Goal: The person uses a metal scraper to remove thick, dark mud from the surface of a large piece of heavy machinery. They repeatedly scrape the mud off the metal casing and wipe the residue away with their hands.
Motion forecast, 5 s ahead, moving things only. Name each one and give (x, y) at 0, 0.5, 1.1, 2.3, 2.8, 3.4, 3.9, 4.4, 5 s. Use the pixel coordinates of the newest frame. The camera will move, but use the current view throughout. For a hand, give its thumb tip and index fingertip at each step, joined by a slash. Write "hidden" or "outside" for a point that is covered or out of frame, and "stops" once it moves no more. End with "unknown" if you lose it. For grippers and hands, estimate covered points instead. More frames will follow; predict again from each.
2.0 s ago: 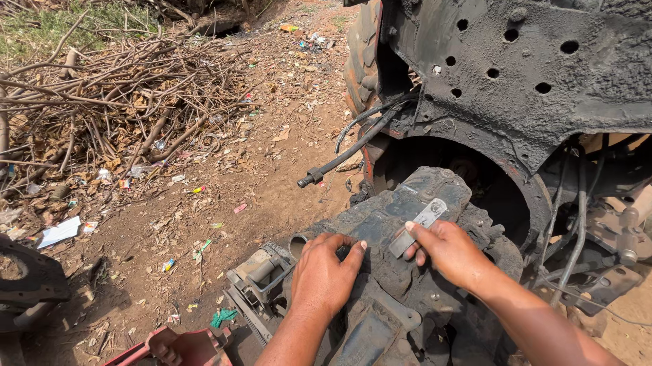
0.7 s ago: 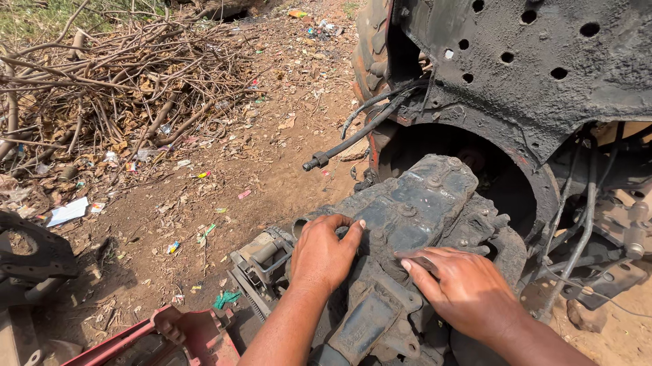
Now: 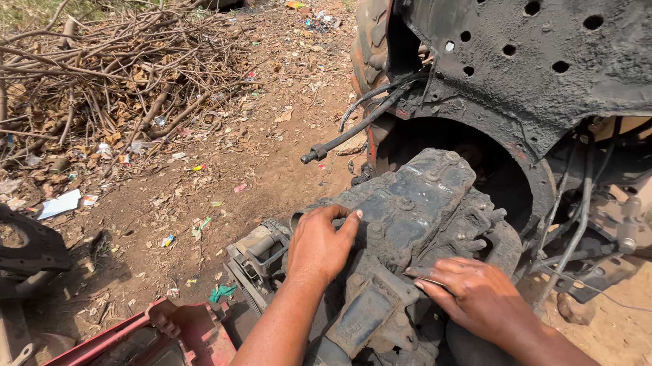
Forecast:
flat metal scraper: (426, 277) (442, 283) (415, 248) (429, 223) (414, 218) (409, 225) (401, 210) (396, 221) (439, 213)
left hand: (364, 220)/(351, 220) (366, 223)/(355, 224) (366, 227)/(353, 229) (381, 211)/(358, 204) (356, 210)/(349, 218) (360, 203)/(352, 210) (346, 193)/(345, 210) (343, 190)/(344, 208) (367, 192)/(359, 208)
right hand: (431, 291)/(435, 279) (438, 290)/(435, 277) (405, 250)/(406, 244) (416, 236)/(433, 244) (409, 224)/(424, 227) (405, 227)/(418, 237) (391, 214)/(398, 216) (391, 217)/(409, 232) (433, 211)/(449, 221)

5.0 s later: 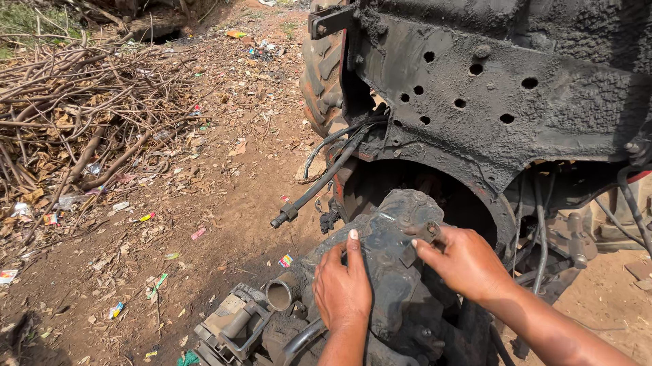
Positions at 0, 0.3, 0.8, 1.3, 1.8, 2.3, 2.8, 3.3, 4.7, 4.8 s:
flat metal scraper: (420, 243) (419, 245) (428, 247) (441, 238) (434, 248) (459, 284) (426, 298) (415, 246) (398, 236) (397, 234)
left hand: (352, 232)/(343, 244) (353, 234)/(340, 244) (356, 236)/(337, 249) (356, 236)/(339, 248) (357, 234)/(338, 245) (358, 235)/(338, 244) (358, 239)/(342, 244) (355, 236)/(339, 246) (358, 237)/(341, 245) (369, 246)/(354, 247)
right hand: (415, 242)/(429, 249) (418, 237)/(417, 234) (429, 241)/(422, 241) (434, 244)/(431, 243) (422, 252)/(421, 251) (460, 277)/(450, 279) (412, 290)/(408, 289) (408, 238)/(397, 239) (399, 227)/(391, 236) (406, 225)/(400, 232)

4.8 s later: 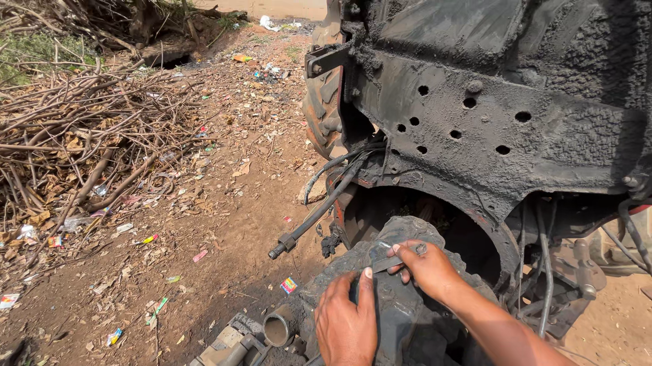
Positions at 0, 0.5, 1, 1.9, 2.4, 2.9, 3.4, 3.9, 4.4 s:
flat metal scraper: (396, 258) (420, 259) (396, 237) (429, 241) (447, 268) (423, 256) (415, 259) (434, 265) (409, 291)
left hand: (367, 273)/(353, 273) (380, 284)/(360, 273) (381, 286)/(361, 276) (382, 284)/(360, 276) (381, 281)/(359, 271) (381, 277)/(360, 269) (381, 277)/(359, 269) (368, 275)/(357, 268) (361, 269)/(356, 269)
right hand: (405, 249)/(400, 256) (413, 241)/(416, 246) (400, 231)/(403, 234) (423, 228)/(420, 238) (438, 252)/(428, 260) (428, 247)/(418, 249) (416, 246)/(410, 255) (415, 258)/(414, 271) (405, 280)/(406, 285)

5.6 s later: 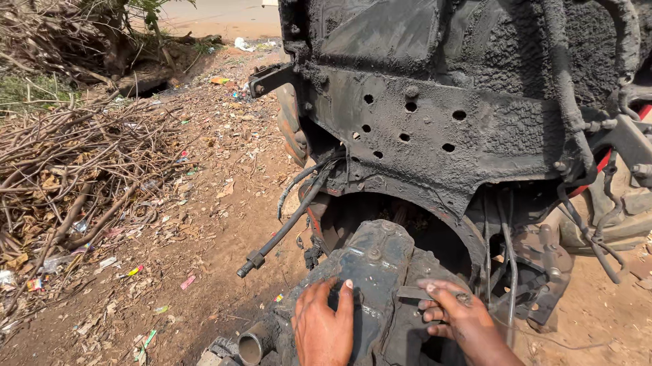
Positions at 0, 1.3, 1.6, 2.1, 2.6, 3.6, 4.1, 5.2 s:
flat metal scraper: (430, 295) (392, 267) (385, 261) (386, 257) (397, 263) (405, 258) (399, 236) (418, 227)
left hand: (343, 284)/(325, 279) (354, 247)/(346, 245) (352, 247)/(345, 246) (353, 246)/(346, 245) (354, 243)/(346, 245) (358, 246)/(351, 246) (359, 245)/(351, 245) (359, 251)/(348, 252)
right hand: (429, 285)/(419, 285) (400, 258)/(394, 270) (389, 247)/(384, 263) (391, 248)/(390, 268) (403, 245)/(396, 261) (412, 241)/(403, 255) (405, 223)/(401, 237) (429, 222)/(422, 227)

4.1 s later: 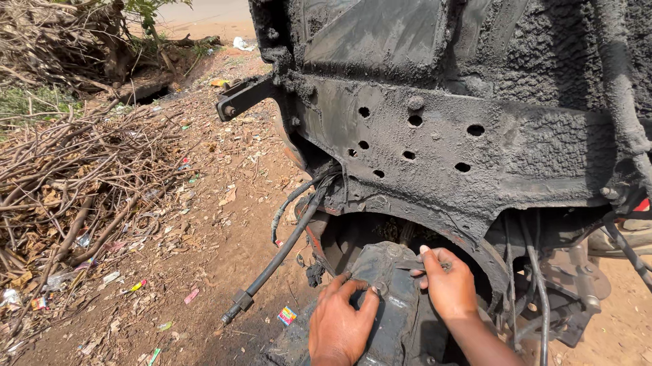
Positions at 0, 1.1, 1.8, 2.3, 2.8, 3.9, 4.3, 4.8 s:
flat metal scraper: (418, 264) (439, 251) (420, 251) (392, 235) (387, 241) (431, 274) (416, 319) (421, 358)
left hand: (370, 287)/(362, 283) (371, 293)/(359, 290) (370, 289)/(356, 288) (370, 286)/(357, 284) (365, 286)/(354, 281) (365, 278)/(354, 276) stops
right hand: (424, 251)/(419, 265) (452, 246)/(443, 251) (433, 249)/(424, 250) (400, 228)/(395, 233) (384, 237)/(384, 243) (408, 291)/(409, 278) (398, 315)/(402, 315) outside

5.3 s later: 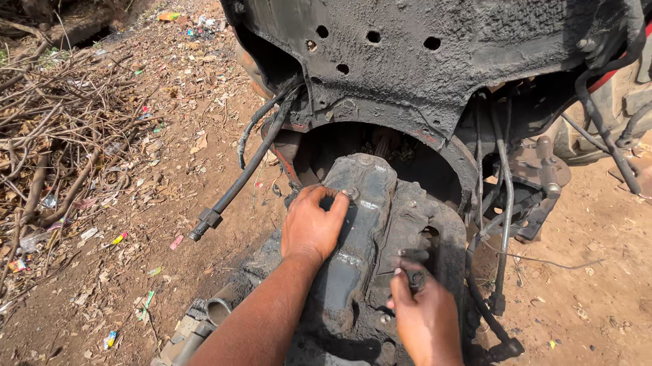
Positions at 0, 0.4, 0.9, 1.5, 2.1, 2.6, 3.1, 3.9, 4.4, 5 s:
flat metal scraper: (405, 277) (406, 269) (405, 271) (405, 258) (403, 246) (429, 188) (396, 216) (405, 228) (400, 218) (413, 201)
right hand: (400, 277)/(405, 274) (398, 268)/(400, 262) (398, 263)/(397, 258) (405, 248)/(402, 238) (400, 243)/(393, 233) (418, 186)/(415, 187) (398, 213)/(395, 219) (381, 218)/(388, 232) (399, 203)/(402, 218) (408, 187)/(410, 209)

